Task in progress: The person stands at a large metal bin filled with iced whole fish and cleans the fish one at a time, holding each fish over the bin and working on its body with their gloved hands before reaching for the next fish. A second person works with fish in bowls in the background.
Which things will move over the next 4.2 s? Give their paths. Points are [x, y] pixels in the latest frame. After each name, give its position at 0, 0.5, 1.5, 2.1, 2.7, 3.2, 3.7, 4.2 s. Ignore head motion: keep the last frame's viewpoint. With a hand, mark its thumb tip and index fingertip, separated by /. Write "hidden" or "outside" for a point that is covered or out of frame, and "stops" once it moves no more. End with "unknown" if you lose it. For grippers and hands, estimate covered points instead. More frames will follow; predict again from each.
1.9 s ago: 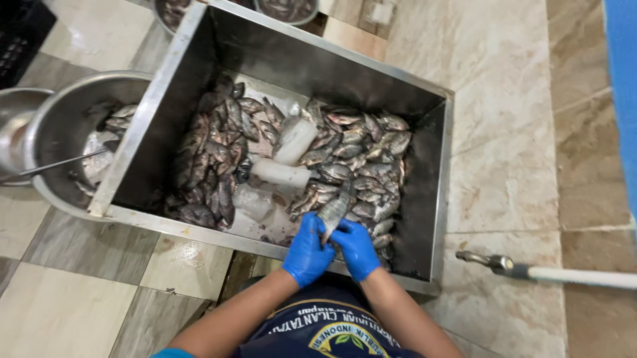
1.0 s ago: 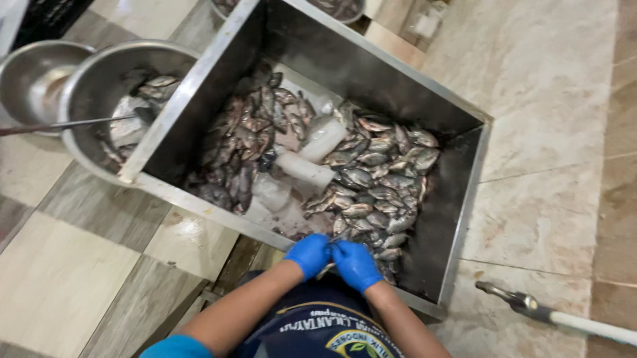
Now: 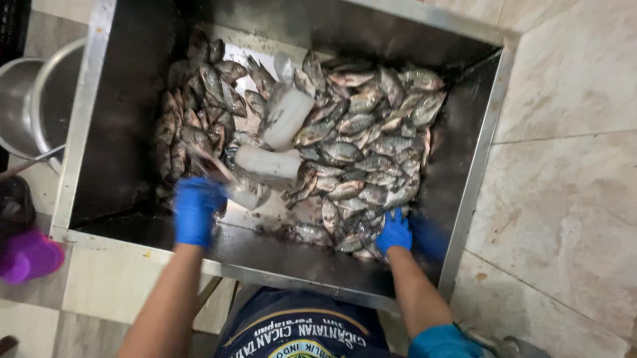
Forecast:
grey striped whole fish: [206, 157] [197, 82] stops
pale-bellied grey whole fish: hidden hidden [325, 266] [302, 237] [304, 249] [293, 239] [302, 240] [317, 239]
left hand: [210, 182]/[214, 185] [228, 238]/[232, 236] [320, 261]/[331, 263] [306, 244]/[313, 230] [307, 263]/[324, 228] [311, 245]/[322, 232] [317, 260]/[329, 233] [324, 249]/[325, 229]
right hand: [375, 230]/[384, 206] [388, 214]/[389, 212] [339, 239]/[337, 249] [301, 262]/[312, 248] [296, 280]/[303, 264] [295, 272]/[300, 248] [304, 269]/[308, 254] [315, 247]/[325, 246]

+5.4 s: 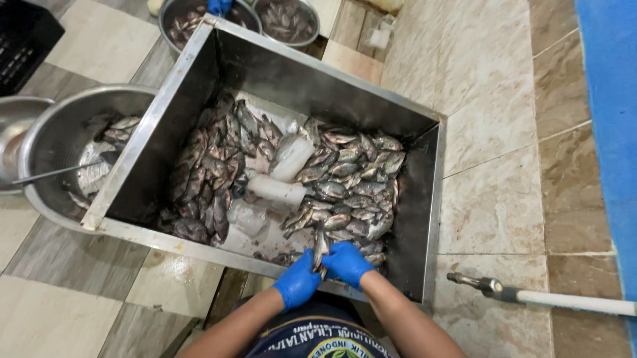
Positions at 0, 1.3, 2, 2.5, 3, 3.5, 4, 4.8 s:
pale-bellied grey whole fish: [320, 249] [313, 222] [335, 239] [335, 255] [322, 260] hidden hidden hidden
left hand: [325, 269]/[318, 257] [311, 227]/[308, 220] [333, 251]/[324, 240] [335, 268]/[330, 248] [315, 274]/[313, 265] [191, 225]/[181, 215] [213, 280]/[214, 267] [275, 270]/[278, 254]
right hand: [320, 259]/[320, 260] [316, 253]/[315, 253] [333, 259]/[323, 262] [334, 275]/[346, 284] [354, 256]/[359, 269] [367, 264]/[374, 264] [343, 277]/[343, 270] [332, 268]/[338, 286]

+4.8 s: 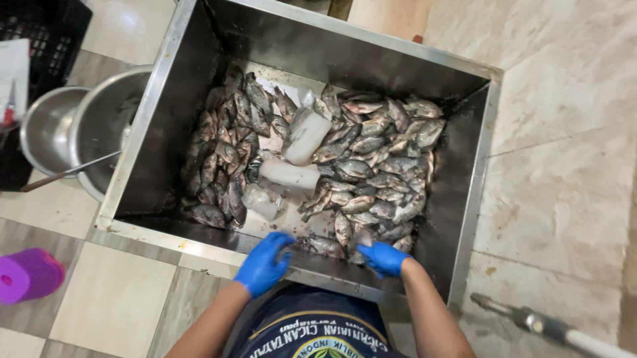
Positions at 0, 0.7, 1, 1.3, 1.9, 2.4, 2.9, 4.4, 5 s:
dark grey whole fish: [364, 242] [317, 229] [317, 225] [324, 241] [328, 237] [331, 236] [326, 238] [338, 236] [346, 231]
left hand: [287, 255]/[290, 239] [314, 223]/[323, 211] [317, 233]/[324, 212] [316, 234]/[330, 209] [341, 248]/[348, 254] [338, 245]/[345, 246] [332, 253]/[343, 249] [345, 259]/[352, 245] [343, 250]/[346, 245]
right hand: [354, 249]/[361, 265] [334, 239]/[343, 227] [314, 251]/[326, 233] [328, 248]/[338, 249] [333, 261]/[339, 251] [337, 254]/[345, 250] [324, 268]/[335, 256] [343, 245]/[345, 243] [346, 249]/[350, 243]

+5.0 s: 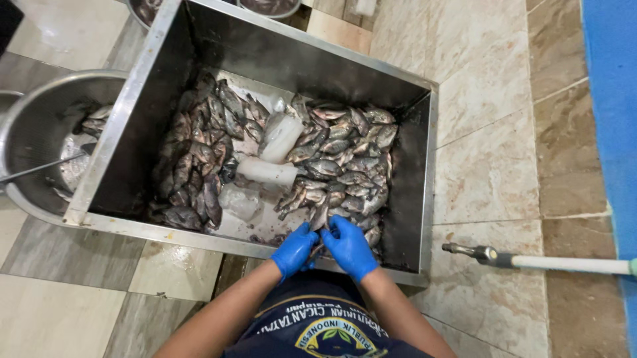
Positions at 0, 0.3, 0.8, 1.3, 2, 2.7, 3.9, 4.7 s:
dark grey whole fish: [320, 219] [313, 210] [308, 200] [315, 210] [328, 211] [334, 233] [329, 230] hidden
left hand: [318, 237]/[319, 234] [314, 223]/[319, 224] [310, 212]/[303, 209] [312, 218]/[304, 214] [322, 223]/[311, 214] [318, 251]/[316, 234] [320, 255]/[315, 219] [278, 214]/[281, 216]
right hand: [322, 233]/[325, 229] [321, 233]/[323, 219] [311, 230]/[310, 219] [312, 243]/[301, 236] [318, 238]/[309, 230] [314, 253]/[305, 257] [328, 249]/[331, 260] [321, 254]/[331, 267]

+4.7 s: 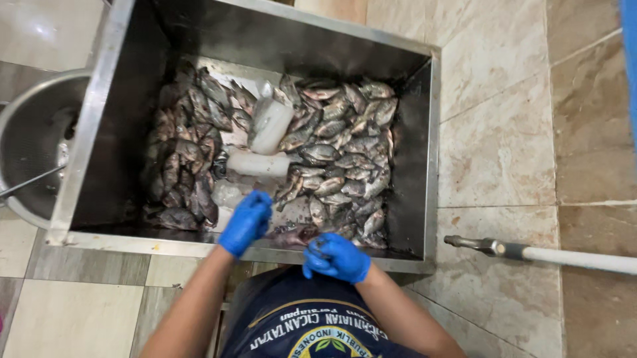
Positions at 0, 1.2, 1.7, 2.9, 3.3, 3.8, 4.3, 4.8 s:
plump silver-grey whole fish: hidden hidden [379, 190] [311, 210] [312, 205] [297, 213] [315, 211] [326, 205]
left hand: [271, 207]/[275, 207] [242, 267]/[239, 263] [246, 264]/[242, 259] [316, 214]/[304, 196] [321, 213]/[304, 196] [324, 224]/[331, 224] [326, 231]/[334, 215] [330, 223]/[330, 209]
right hand: [316, 247]/[327, 260] [369, 184]/[377, 187] [367, 182]/[365, 189] [314, 231]/[317, 222] [322, 221]/[325, 215] [315, 239]/[315, 225] [319, 235]/[317, 232] [329, 213]/[332, 205]

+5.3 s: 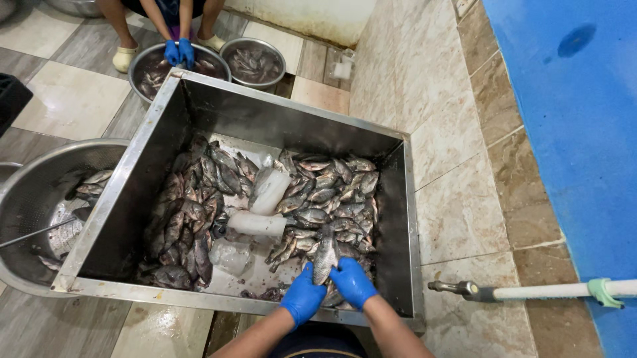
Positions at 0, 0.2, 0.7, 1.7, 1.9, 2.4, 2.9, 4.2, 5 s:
plump silver-grey whole fish: [324, 258] [324, 259] [314, 262] [318, 258] [325, 259] [332, 266] [326, 278] [324, 271] [153, 222]
left hand: [323, 285]/[316, 262] [327, 284]/[325, 270] [313, 262]/[317, 259] [313, 264]/[301, 255] [317, 267]/[305, 256] [322, 279]/[314, 270] [315, 298]/[314, 269] [302, 294]/[307, 266] [165, 245]/[113, 241]
right hand: [328, 269]/[328, 270] [330, 272]/[329, 269] [320, 278]/[321, 263] [312, 284]/[306, 281] [313, 286]/[305, 283] [316, 293]/[303, 293] [316, 298]/[317, 312] [326, 285]/[331, 298] [345, 295]/[343, 298]

